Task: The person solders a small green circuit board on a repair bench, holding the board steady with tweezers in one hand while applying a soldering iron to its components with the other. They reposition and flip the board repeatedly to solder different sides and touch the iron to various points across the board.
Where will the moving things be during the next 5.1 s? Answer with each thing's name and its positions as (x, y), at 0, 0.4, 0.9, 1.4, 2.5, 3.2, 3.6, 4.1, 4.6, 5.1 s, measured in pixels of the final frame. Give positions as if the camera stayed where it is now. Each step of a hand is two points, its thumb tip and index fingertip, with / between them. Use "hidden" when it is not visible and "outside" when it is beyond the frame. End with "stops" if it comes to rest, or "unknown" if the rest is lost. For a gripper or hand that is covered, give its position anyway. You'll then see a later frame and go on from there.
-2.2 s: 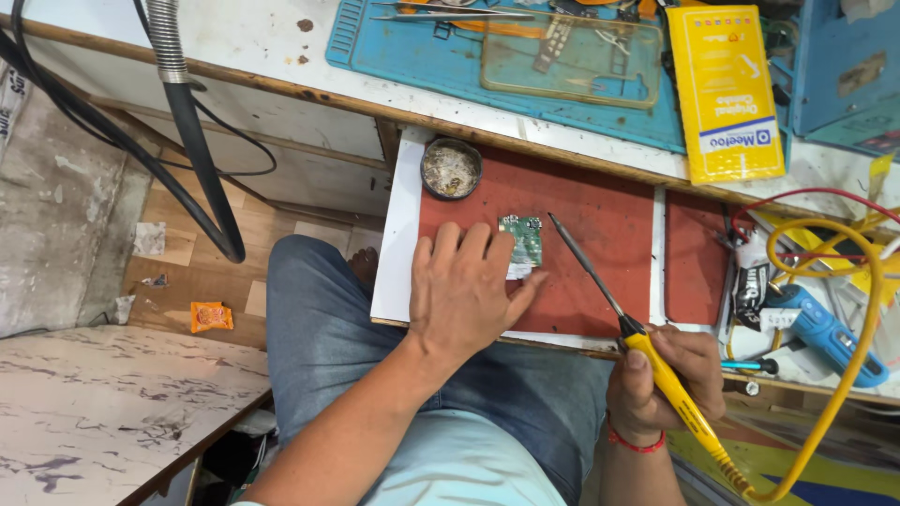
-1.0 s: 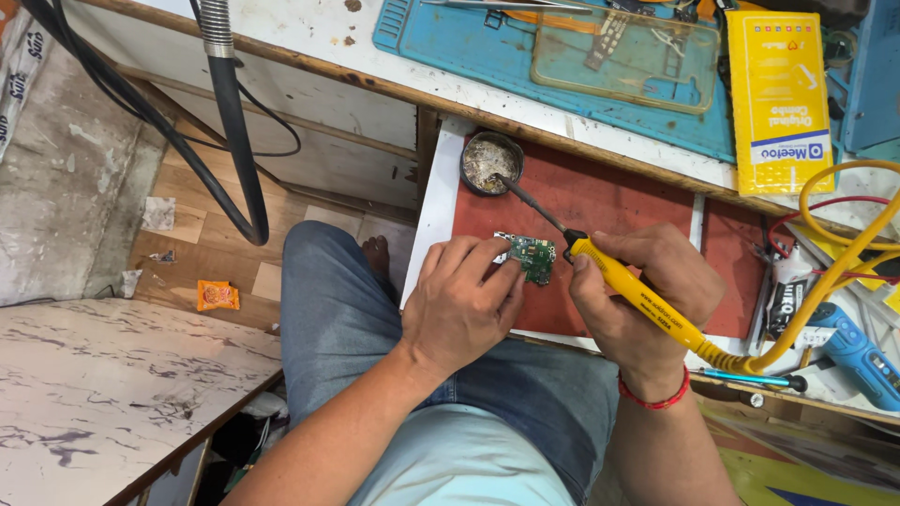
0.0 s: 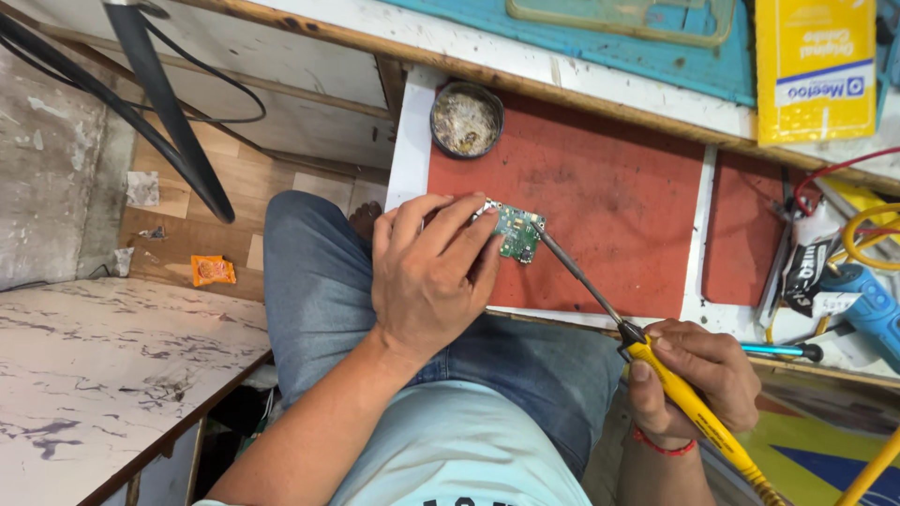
small green circuit board: (510, 231) (606, 193) (654, 195) (659, 203) (680, 186) (687, 187) (697, 189) (705, 189) (716, 189) (714, 202)
yellow soldering iron: (655, 368) (729, 318) (806, 315) (830, 323) (820, 331) (824, 333) (832, 339) (839, 345) (851, 351) (855, 364)
left hand: (497, 241)/(494, 214) (591, 204)/(590, 181) (640, 206)/(638, 185) (667, 243)/(642, 190) (665, 222)/(660, 192) (671, 223)/(666, 192) (681, 225)/(677, 194) (688, 226)/(683, 194) (697, 230)/(691, 197) (698, 239)/(691, 209)
right hand: (647, 362)/(668, 345) (721, 314)/(738, 303) (809, 314)/(817, 303) (823, 316)/(829, 307) (818, 325)/(829, 310) (816, 330)/(832, 316) (828, 336)/(841, 321) (836, 339)/(849, 325) (848, 348)/(863, 334) (849, 359)/(863, 346)

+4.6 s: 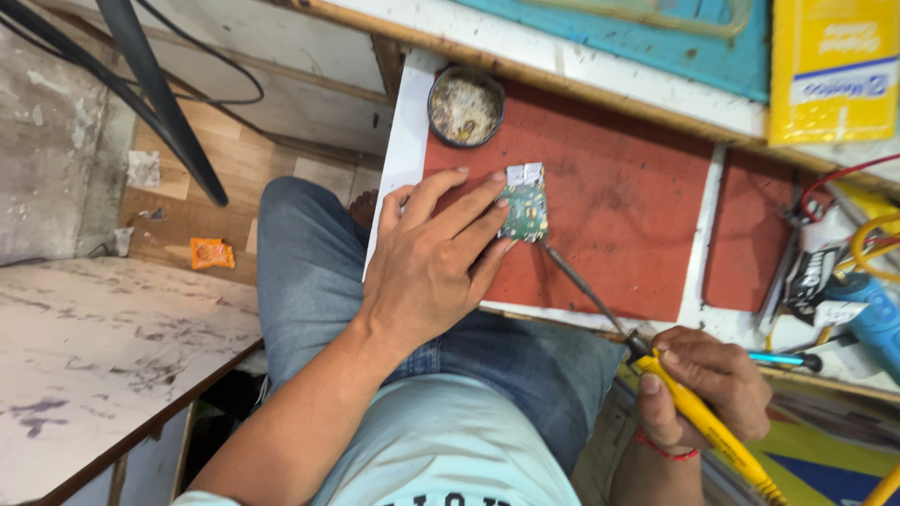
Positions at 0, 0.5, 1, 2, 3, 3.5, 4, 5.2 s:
small green circuit board: (525, 202) (523, 216) (499, 237) (493, 237) (496, 239) (501, 241) (488, 243) (490, 344)
yellow soldering iron: (661, 377) (661, 391) (642, 412) (628, 400) (626, 399) (636, 403) (608, 424) (706, 481)
left hand: (506, 245)/(501, 210) (506, 255)/(501, 222) (482, 276)/(477, 241) (476, 280)/(474, 244) (480, 278)/(476, 245) (484, 279)/(479, 246) (483, 293)/(472, 255) (490, 414)/(470, 339)
right hand: (656, 374)/(676, 358) (654, 385)/(672, 372) (638, 408)/(654, 389) (621, 397)/(638, 380) (620, 394)/(637, 378) (630, 397)/(646, 381) (599, 415)/(622, 401) (691, 463)/(711, 448)

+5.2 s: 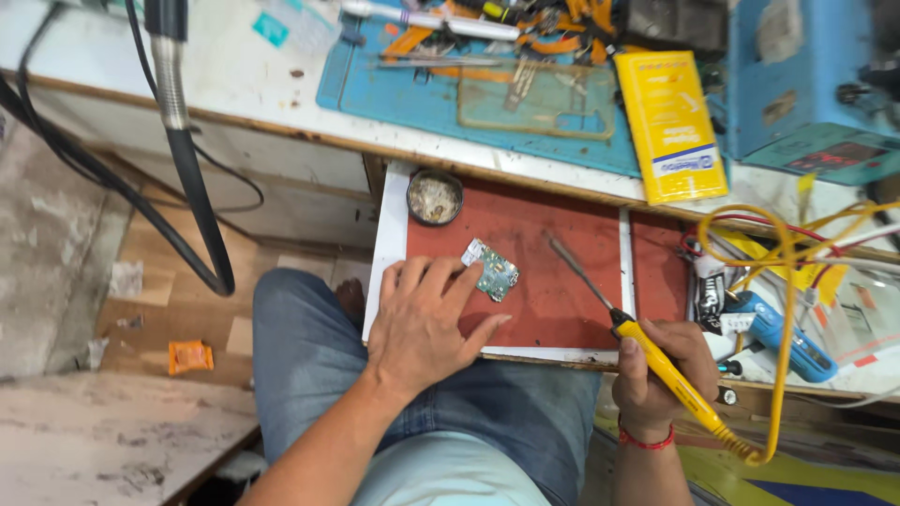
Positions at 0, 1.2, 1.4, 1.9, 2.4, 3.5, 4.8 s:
small green circuit board: (491, 270) (476, 263) (476, 263) (476, 263) (591, 185) (554, 268) (477, 211)
yellow soldering iron: (647, 349) (720, 331) (731, 284) (792, 190) (778, 280) (730, 297) (578, 210)
metal tweezers: (443, 62) outside outside (511, 125) (517, 178) (497, 266) (410, 227)
left hand: (497, 321)/(478, 268) outside outside (567, 61)/(566, 29) (580, 160)/(589, 135) (550, 263)/(555, 248) (418, 209)/(411, 185)
right hand: (634, 337)/(646, 329) (717, 327)/(722, 315) (731, 278)/(735, 265) (809, 190)/(790, 183) (797, 284)/(784, 269) (744, 299)/(739, 290) (559, 204)/(574, 181)

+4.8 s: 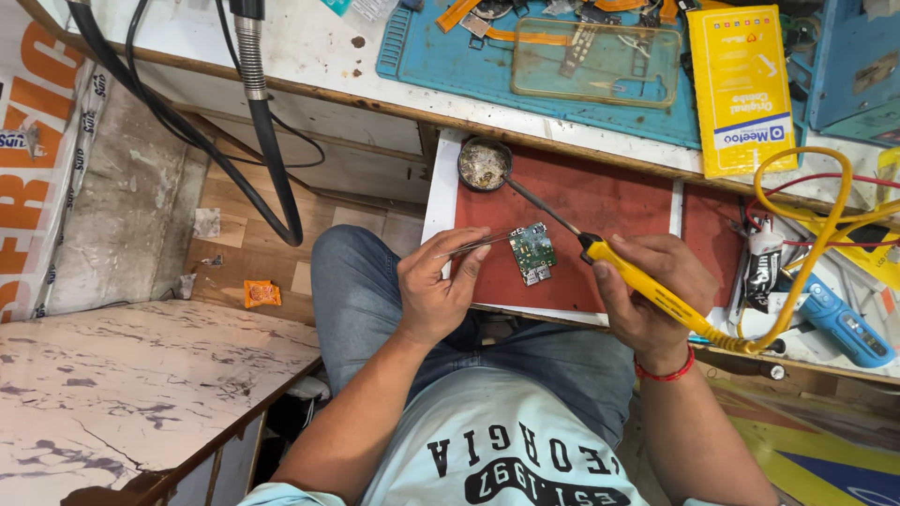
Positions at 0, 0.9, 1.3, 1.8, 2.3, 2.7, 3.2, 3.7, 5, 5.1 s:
small green circuit board: (533, 253) (506, 260) (505, 260) (515, 263) stops
yellow soldering iron: (616, 264) (553, 254) (616, 314) (604, 330) (606, 332) (609, 334) (599, 344) (588, 354) (613, 330) (614, 327)
metal tweezers: (475, 245) (449, 251) (447, 252) (456, 255) (458, 256) (459, 258) (460, 261) (459, 262) (464, 257) (465, 257)
left hand: (485, 248)/(481, 229) (462, 254)/(458, 238) (459, 253)/(455, 237) (468, 256)/(466, 243) (470, 255)/(468, 242) (472, 258)/(469, 245) (469, 262)/(467, 248) (473, 262)/(469, 248) (477, 257)/(474, 244) (477, 256)/(475, 243)
right hand: (600, 257)/(615, 240) (528, 242)/(540, 227) (605, 307)/(617, 295) (598, 321)/(608, 312) (600, 322)/(609, 313) (603, 324)/(612, 318) (589, 331)/(597, 324) (579, 339)/(587, 331) (604, 316)/(615, 311) (606, 316)/(616, 311)

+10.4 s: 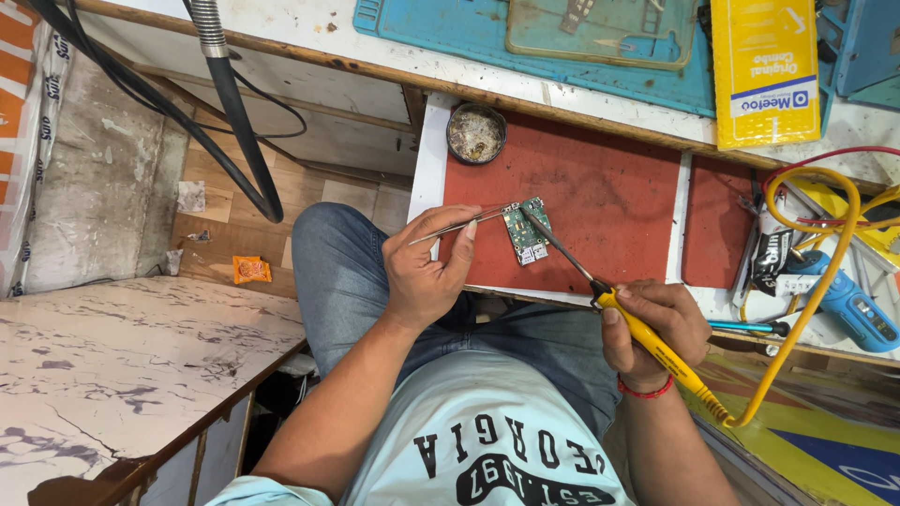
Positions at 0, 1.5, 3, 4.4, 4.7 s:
small green circuit board: (527, 231) (525, 242) (448, 187) (472, 201) (476, 201)
yellow soldering iron: (622, 313) (611, 329) (498, 178) (583, 280) (586, 280)
metal tweezers: (457, 226) (448, 232) (389, 189) (410, 200) (415, 198)
left hand: (472, 225)/(472, 210) (461, 233)/(460, 220) (406, 191)/(402, 170) (420, 200)/(419, 185) (424, 197)/(423, 182)
right hand: (613, 300)/(624, 298) (602, 315)/(609, 307) (483, 163)/(499, 153) (570, 267)/(582, 258) (575, 268)/(587, 257)

